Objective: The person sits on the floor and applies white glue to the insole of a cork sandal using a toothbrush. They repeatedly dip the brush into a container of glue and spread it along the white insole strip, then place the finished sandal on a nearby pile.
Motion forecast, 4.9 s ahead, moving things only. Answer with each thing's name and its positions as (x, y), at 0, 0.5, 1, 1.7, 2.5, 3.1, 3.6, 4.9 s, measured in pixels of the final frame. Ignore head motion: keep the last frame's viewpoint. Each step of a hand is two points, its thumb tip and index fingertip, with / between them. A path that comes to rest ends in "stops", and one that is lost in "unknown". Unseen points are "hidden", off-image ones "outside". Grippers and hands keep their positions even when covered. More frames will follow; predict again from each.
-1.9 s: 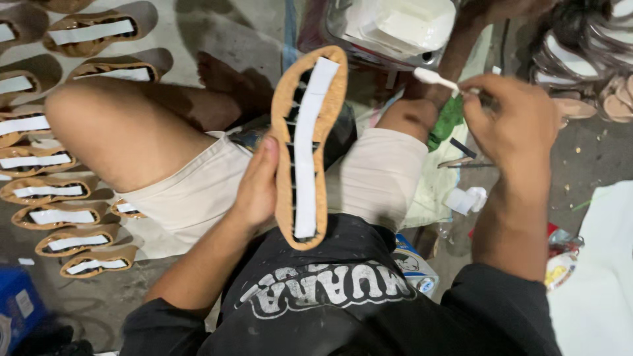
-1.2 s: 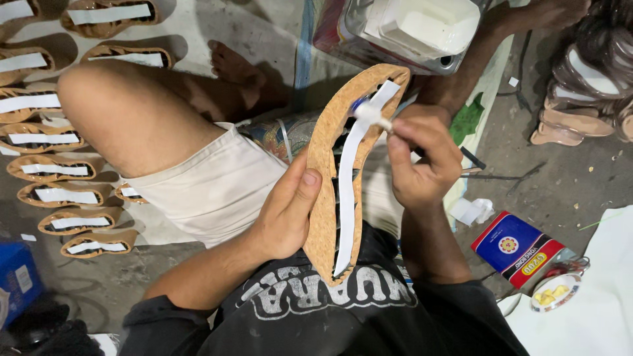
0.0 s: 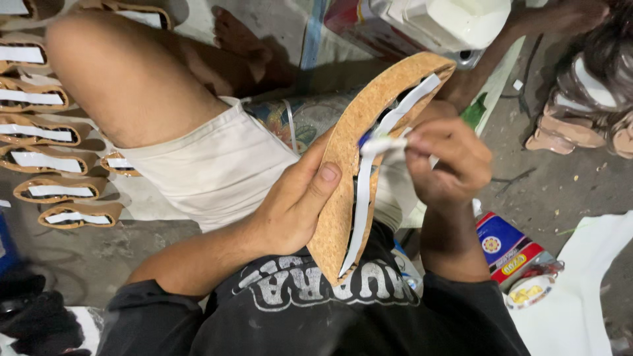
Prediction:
white and blue toothbrush: (405, 142) (433, 101) (513, 8) (433, 128) (394, 153) (390, 156) (508, 4) (378, 161)
cork wedge sandal sole with white strip: (365, 164) (359, 157) (324, 109) (347, 121) (367, 129) (358, 119) (331, 82) (327, 86)
left hand: (332, 168)/(350, 124) (319, 156)/(343, 128) (290, 107)/(323, 111) (307, 121)/(328, 94) (326, 141)/(346, 104) (320, 133)/(336, 94) (291, 95)/(316, 78) (307, 115)/(309, 69)
right hand: (412, 142)/(416, 137) (436, 118)/(440, 110) (509, 21)/(515, 7) (438, 133)/(442, 123) (394, 153)/(399, 147) (390, 158)/(396, 153) (509, 17)/(512, 6) (378, 163)/(381, 155)

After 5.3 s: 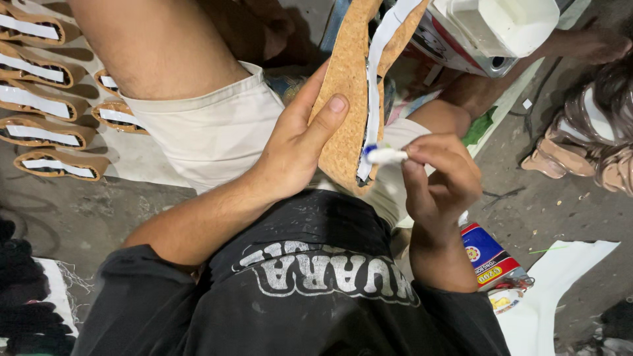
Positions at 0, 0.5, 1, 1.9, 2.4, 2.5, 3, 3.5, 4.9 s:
white and blue toothbrush: (408, 155) (398, 169) (503, 125) (525, 106) (414, 123) (420, 119) (434, 124) (443, 111) (545, 54)
cork wedge sandal sole with white strip: (364, 79) (365, 84) (347, 72) (303, 80) (345, 132) (345, 136) (349, 153) (352, 163) (326, 94)
left hand: (341, 101)/(346, 56) (341, 99)/(353, 65) (326, 96)/(328, 50) (247, 32)/(284, 18) (315, 149)/(332, 67) (314, 151)/(334, 71) (325, 138)/(350, 74) (328, 116)/(362, 78) (306, 77)/(342, 88)
right hand: (403, 157)/(411, 151) (401, 161)/(407, 155) (497, 124)/(503, 113) (521, 115)/(527, 109) (411, 134)/(419, 123) (419, 130)/(431, 117) (436, 128)/(450, 119) (446, 113)/(458, 103) (539, 49)/(545, 40)

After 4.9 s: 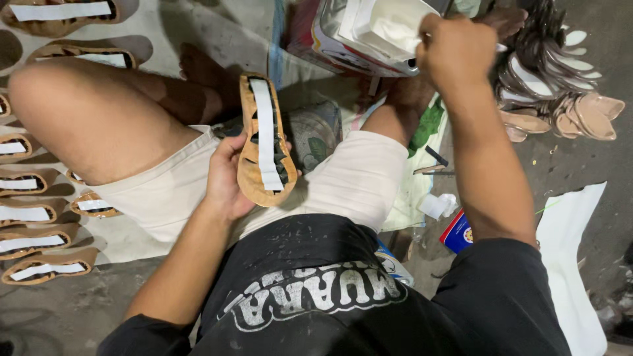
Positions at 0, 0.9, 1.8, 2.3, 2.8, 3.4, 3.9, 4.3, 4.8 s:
white and blue toothbrush: (435, 43) (352, 112) (338, 155) (331, 193) (411, 103) (393, 170) (394, 162) (409, 60) (434, 100)
cork wedge sandal sole with white strip: (264, 140) (298, 156) (292, 138) (294, 140) (289, 153) (256, 74) (252, 77) (293, 106) (301, 82)
left hand: (241, 133)/(277, 131) (272, 163)/(261, 100) (269, 163)/(241, 102) (271, 162)/(244, 102) (261, 147)/(274, 97) (227, 71)/(270, 81) (217, 80)/(262, 83) (253, 114)/(299, 119) (261, 98)/(298, 81)
right hand: (429, 40)/(430, 32) (355, 119)/(359, 109) (338, 157)/(340, 149) (333, 185)/(336, 176) (408, 115)/(416, 104) (388, 176)/(391, 166) (393, 163)/(397, 156) (402, 60)/(401, 50) (422, 101)/(421, 94)

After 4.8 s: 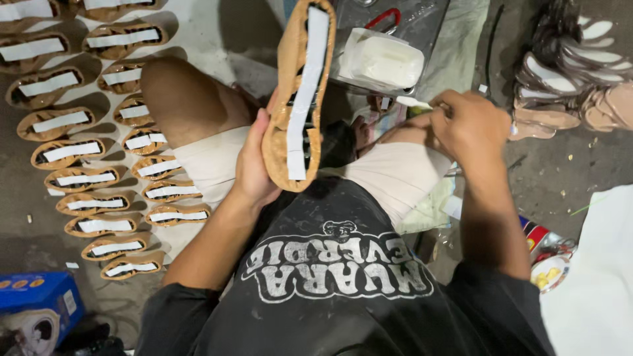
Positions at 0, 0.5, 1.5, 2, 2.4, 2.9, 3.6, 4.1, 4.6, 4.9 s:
white and blue toothbrush: (445, 110) (351, 144) (336, 145) (420, 76) (428, 104) (325, 157) (331, 175) (331, 171) (340, 158) (339, 166)
cork wedge sandal sole with white strip: (301, 96) (326, 102) (303, 99) (291, 99) (274, 82) (305, 85) (304, 92) (302, 94) (282, 93) (264, 101)
left hand: (262, 111)/(300, 95) (280, 132)/(294, 85) (260, 127)/(277, 85) (244, 121)/(287, 109) (225, 110)/(280, 101) (245, 132)/(275, 90) (249, 132)/(285, 96) (245, 127)/(283, 94) (221, 125)/(261, 82) (208, 136)/(242, 80)
right hand: (432, 110)/(432, 104) (352, 151)/(352, 142) (341, 152)/(340, 145) (409, 79)/(409, 70) (425, 105)/(429, 94) (333, 160)/(330, 149) (336, 170)/(333, 163) (334, 171)/(330, 163) (340, 167)/(340, 158) (339, 169)/(339, 164)

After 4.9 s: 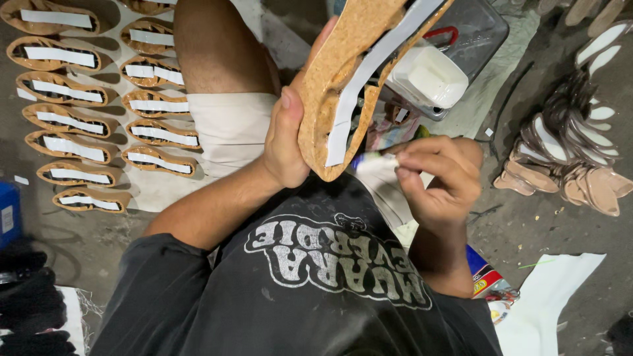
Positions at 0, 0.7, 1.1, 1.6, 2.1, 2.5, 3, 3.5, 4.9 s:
white and blue toothbrush: (398, 161) (397, 151) (393, 131) (578, 139) (588, 119) (579, 102) (568, 89) (587, 105) (528, 51)
cork wedge sandal sole with white strip: (361, 69) (381, 64) (414, 66) (389, 71) (397, 136) (418, 113) (454, 147) (458, 158) (367, 117)
left hand: (293, 86)/(338, 37) (292, 94)/(339, 38) (303, 106)/(356, 46) (295, 67)/(369, 86) (331, 106)/(383, 135) (333, 108)/(387, 125) (382, 125)/(418, 114) (394, 180)/(432, 141) (265, 97)/(333, 127)
right hand: (395, 164)/(400, 159) (397, 157)/(404, 153) (399, 133)/(406, 127) (478, 135)/(505, 133) (487, 141)/(520, 134) (509, 105)/(524, 117) (528, 128)/(524, 79) (537, 122)/(534, 105) (480, 86)/(471, 58)

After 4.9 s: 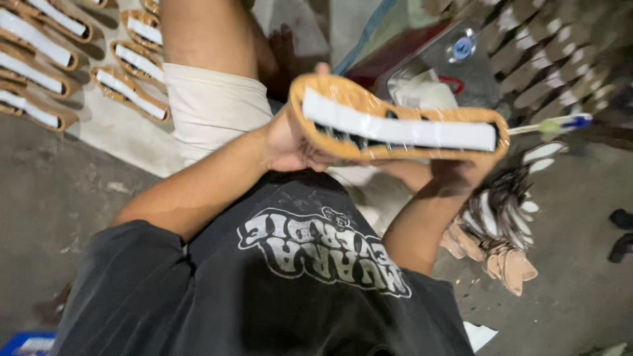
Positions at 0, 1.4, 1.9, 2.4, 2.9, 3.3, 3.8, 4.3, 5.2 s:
white and blue toothbrush: (524, 129) (439, 115) (425, 133) (475, 195) (449, 281) (430, 226) (411, 171) (415, 187) (492, 224)
cork wedge sandal sole with white strip: (398, 127) (111, 146) (105, 113) (119, 120) hidden hidden hidden hidden hidden
cork wedge sandal sole with white strip: hidden hidden hidden hidden hidden (431, 143) (430, 149) (429, 150) (502, 157)
left hand: (325, 69)/(378, 120) (146, 148)/(142, 152) (142, 111)/(120, 113) (172, 107)/(176, 111) (355, 167)/(364, 147) (370, 167)/(384, 161) (377, 155)/(391, 150) (380, 156)/(392, 152) (497, 166)/(514, 88)
right hand: (481, 142)/(480, 118) (403, 106)/(416, 112) (391, 128)/(403, 136) (438, 181)/(451, 191) (441, 270)/(447, 269) (409, 180)/(404, 183) (408, 151)/(401, 158) (408, 171)/(405, 180) (457, 205)/(467, 217)

